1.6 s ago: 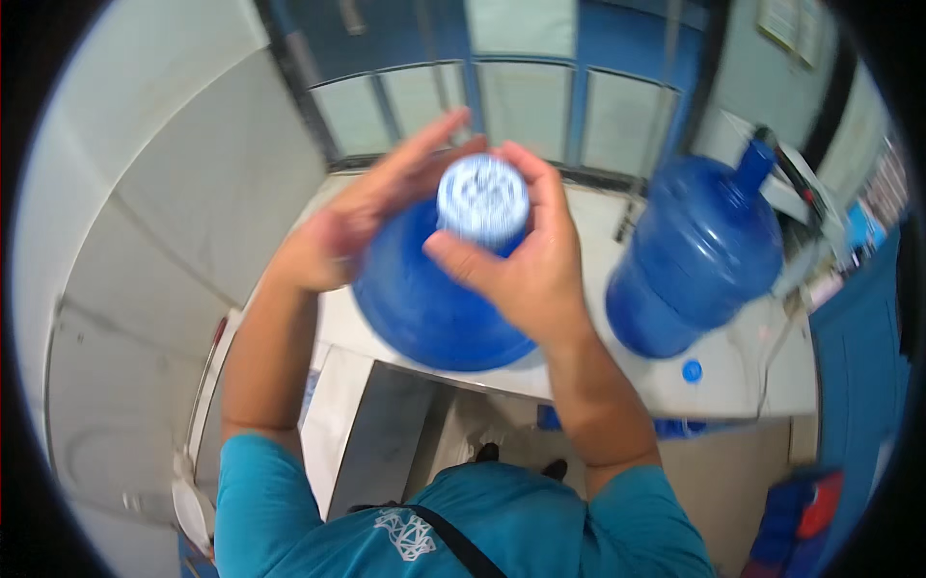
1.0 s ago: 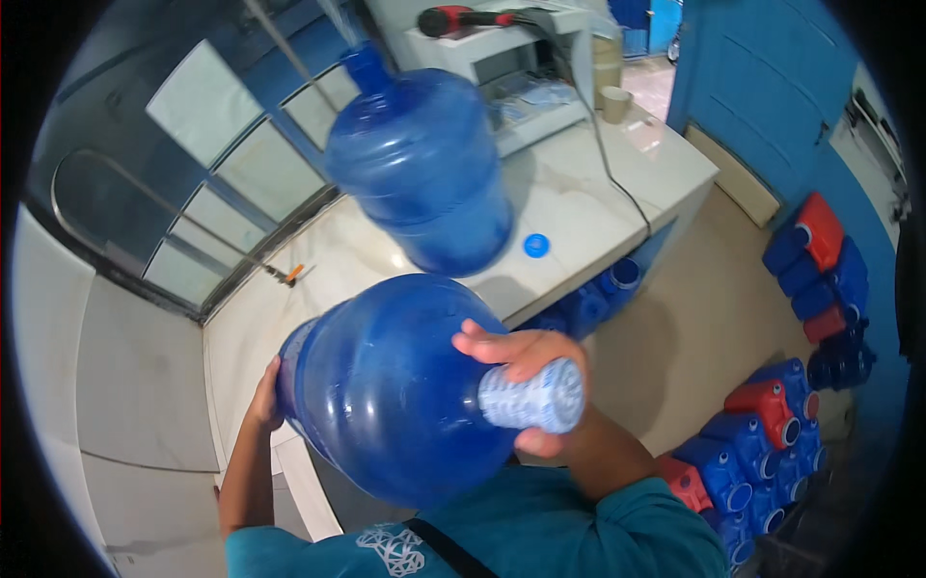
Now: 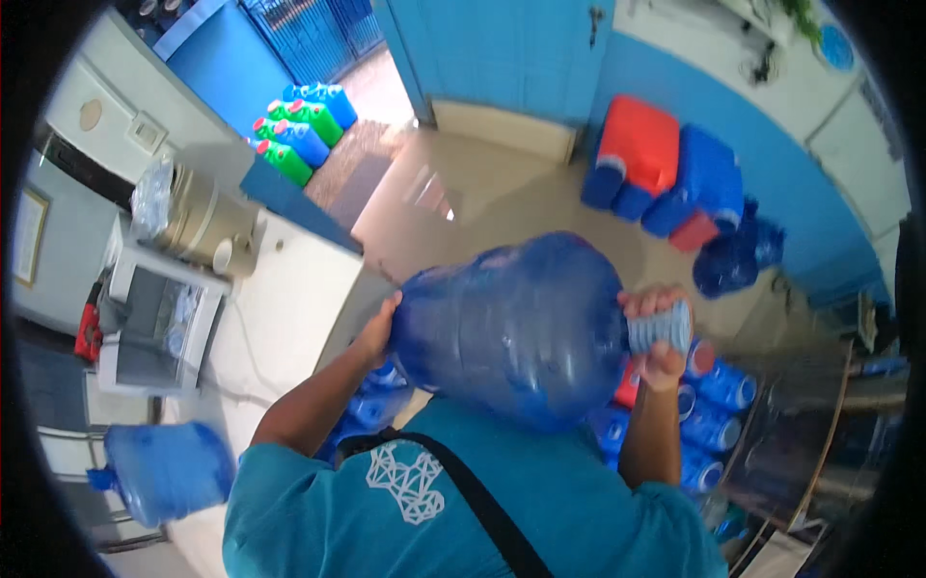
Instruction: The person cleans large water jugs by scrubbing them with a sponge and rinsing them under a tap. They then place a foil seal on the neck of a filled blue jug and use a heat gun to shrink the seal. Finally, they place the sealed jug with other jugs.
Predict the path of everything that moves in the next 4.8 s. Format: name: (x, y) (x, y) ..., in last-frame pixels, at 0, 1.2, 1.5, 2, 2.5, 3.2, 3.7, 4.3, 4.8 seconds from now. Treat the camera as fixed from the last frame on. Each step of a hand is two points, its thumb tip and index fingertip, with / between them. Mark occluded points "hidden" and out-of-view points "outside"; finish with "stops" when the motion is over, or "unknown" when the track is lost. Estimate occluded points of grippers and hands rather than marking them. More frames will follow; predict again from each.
blue water jug with sealed neck: (514, 332) (370, 51) (328, 55) (266, 101) (223, 176) (192, 242) (207, 287) (210, 282) (196, 278)
left hand: (397, 296)/(416, 308) (316, 102)/(331, 111) (286, 107)/(299, 115) (248, 148)/(260, 155) (214, 219)/(226, 222) (188, 287)/(200, 287) (215, 327)/(226, 323) (209, 312)/(220, 313) (208, 289)/(213, 298)
right hand: (661, 348)/(664, 300) outside (349, 0)/(344, 2) (265, 53)/(258, 58) (210, 141)/(206, 145) (179, 207)/(179, 209) (194, 262)/(198, 265) (206, 253)/(209, 253) (202, 277)/(206, 269)

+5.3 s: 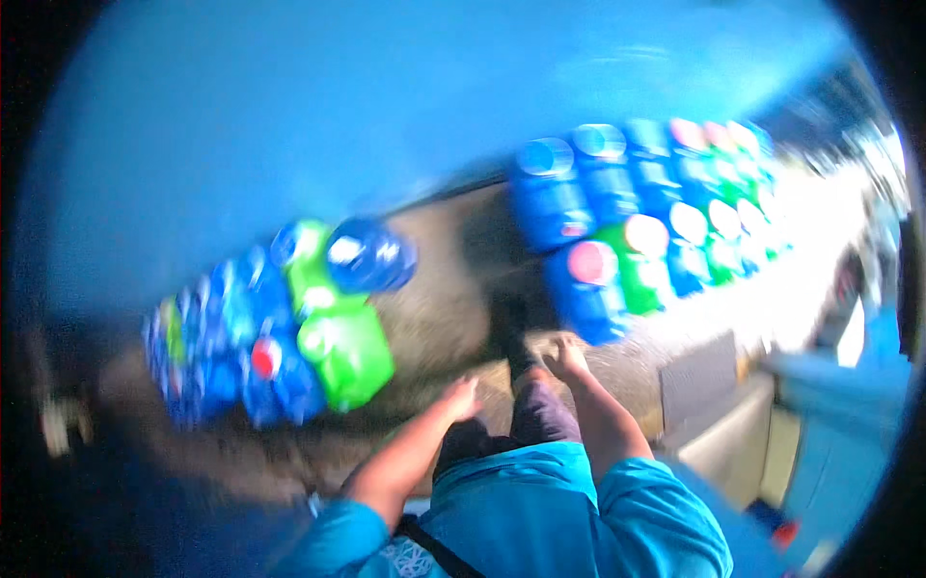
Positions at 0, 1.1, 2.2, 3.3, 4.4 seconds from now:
left hand: (484, 403)/(475, 382) (793, 433)/(795, 423) (755, 556)/(752, 558) outside outside
right hand: (545, 355)/(554, 338) (737, 460)/(731, 461) (731, 573)/(726, 573) unknown

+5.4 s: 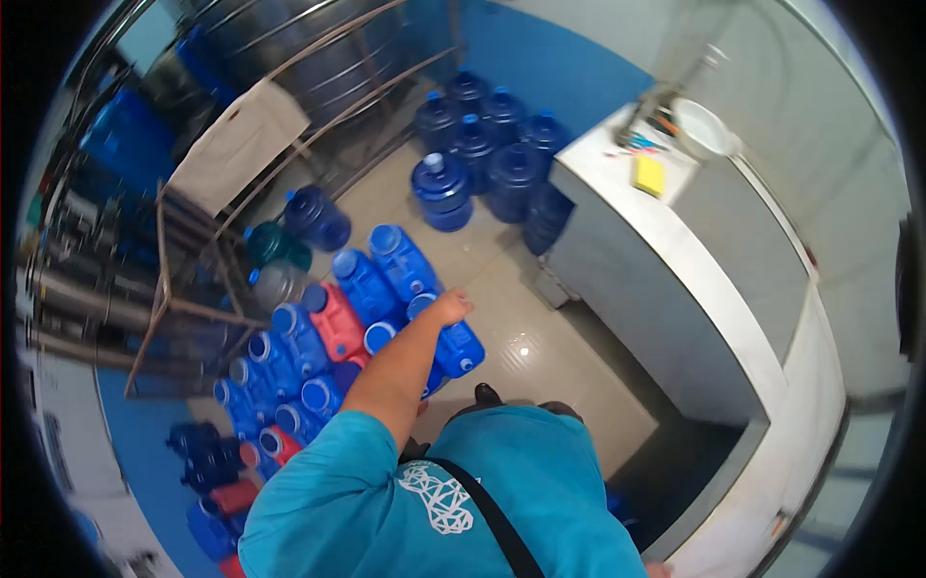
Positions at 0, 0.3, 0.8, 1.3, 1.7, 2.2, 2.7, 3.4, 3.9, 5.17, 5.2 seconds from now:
clear water jug: (281, 286) (281, 286) (281, 286) (281, 286) (281, 286) (283, 284) (276, 247) (404, 264) (719, 230) (804, 270) (800, 267)
blue jug cap: (253, 277) (253, 277) (253, 277) (253, 277) (253, 277) (262, 272) (266, 232) hidden hidden (790, 441) (784, 443)
left hand: (473, 308)/(463, 295) (392, 321)/(384, 321) (379, 419)/(377, 435) (430, 336)/(430, 354) (455, 312)/(460, 330) (490, 323)/(497, 340) (411, 331)/(406, 343) (431, 229)/(427, 195) (745, 235)/(753, 208) (828, 260)/(834, 230) (823, 259)/(828, 230)
right hand: (664, 523)/(663, 529) (609, 324)/(611, 325) (437, 203)/(438, 200) (332, 203)/(326, 203) (291, 253)/(281, 254) (277, 275)/(263, 273) (280, 239)/(264, 234) (399, 166)/(421, 190) (797, 190)/(778, 198) (791, 430)/(786, 435) (778, 437)/(779, 440)

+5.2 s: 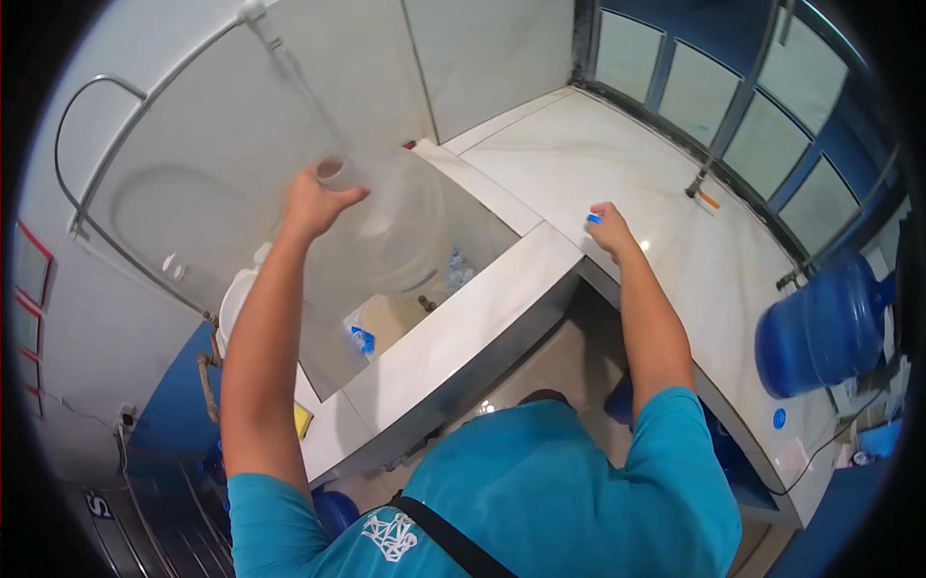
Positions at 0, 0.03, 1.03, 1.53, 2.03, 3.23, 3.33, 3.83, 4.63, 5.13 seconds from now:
clear water jug: (379, 220) (377, 224) (398, 257) (393, 261) (376, 276) (356, 334) (352, 340) (364, 282) (397, 258) (372, 279)
blue jug cap: (595, 218) (596, 220) (558, 190) stops
yellow and green sponge: (301, 419) (301, 419) (301, 419) (301, 419) (301, 419) (245, 322) (250, 331) (354, 190) (401, 201) (369, 266)
left hand: (363, 189)/(332, 163) (363, 195)/(332, 170) (370, 219)/(352, 196) (373, 203)/(358, 193) (347, 270)/(334, 254) (345, 331)/(320, 334) (341, 332)/(321, 339) (339, 273)/(328, 252) (384, 194)/(375, 197) (347, 235)/(323, 244)
right hand: (582, 209)/(586, 212) (587, 223)/(591, 216) (552, 190)/(556, 196) (552, 178)/(566, 165) (321, 198)/(321, 201) (251, 323)/(237, 313) (252, 327)/(246, 318) (342, 178)/(350, 185) (410, 212)/(404, 208) (381, 268)/(368, 257)

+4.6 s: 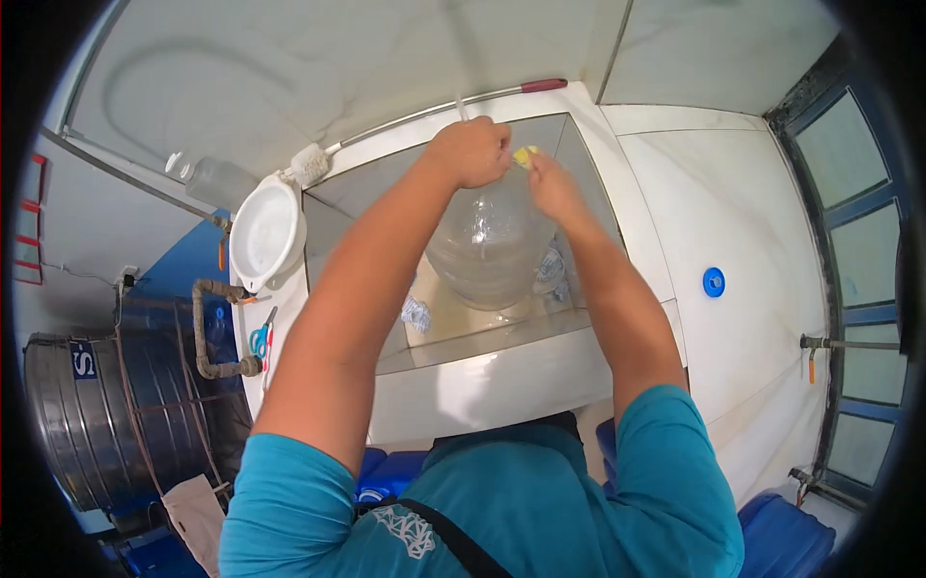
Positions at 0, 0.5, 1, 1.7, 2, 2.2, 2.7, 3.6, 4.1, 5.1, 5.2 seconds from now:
clear water jug: (488, 234) (445, 243) (394, 291) (391, 263) (372, 250) (334, 225) (430, 246) (472, 233) (469, 238) (480, 252) (476, 251)
yellow and green sponge: (525, 156) (447, 240) (462, 214) (447, 268) (510, 245) (497, 193) (457, 142) (440, 123) (447, 137) (475, 155) (483, 165)
left hand: (509, 152)/(494, 144) (434, 181)/(395, 176) (313, 335)/(308, 276) (296, 356)/(277, 319) (270, 364)/(253, 321) (226, 345)/(204, 289) (316, 258)/(329, 194) (481, 201)/(435, 158) (496, 227)/(440, 158) (503, 241)/(464, 167) (501, 238)/(462, 167)
right hand: (531, 180)/(525, 166) (463, 251)/(452, 228) (470, 234)/(459, 215) (453, 312)/(456, 270) (518, 221)/(511, 210) (487, 161)/(478, 156) (458, 110)/(462, 111) (450, 151)/(454, 137) (454, 164)/(467, 139) (467, 199)/(487, 173) (457, 179)/(478, 161)

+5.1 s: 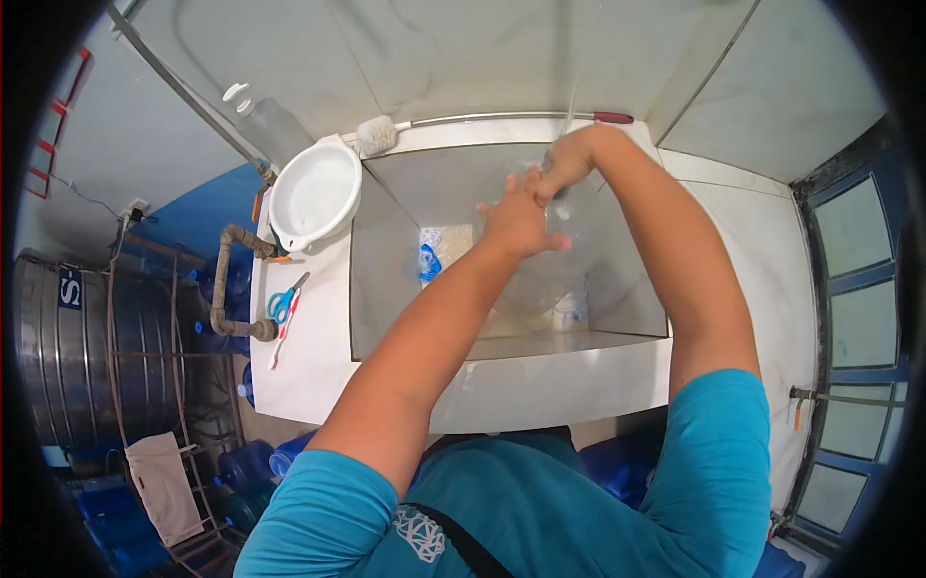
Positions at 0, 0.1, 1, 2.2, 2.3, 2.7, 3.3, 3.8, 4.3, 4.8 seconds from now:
clear water jug: (540, 257) (535, 256) (528, 253) (536, 251) (544, 249) (534, 237) (536, 196) (543, 174) (547, 185) (530, 246)
yellow and green sponge: (551, 165) (558, 176) (544, 161) (312, 196) stops
left hand: (564, 252)/(540, 173) (563, 248)/(537, 173) (562, 241)/(524, 167) (565, 232)/(524, 162) (571, 229)/(537, 163) (426, 325)/(407, 265) (383, 387)/(339, 328) stops
right hand: (548, 205)/(561, 185) (546, 184)/(557, 172) (558, 171)/(567, 157) (547, 171)/(553, 157) (550, 179)/(556, 168) (533, 172)/(544, 152) (542, 54)/(570, 31) (554, 6)/outside (551, 42)/(608, 1) (547, 105)/(601, 67)

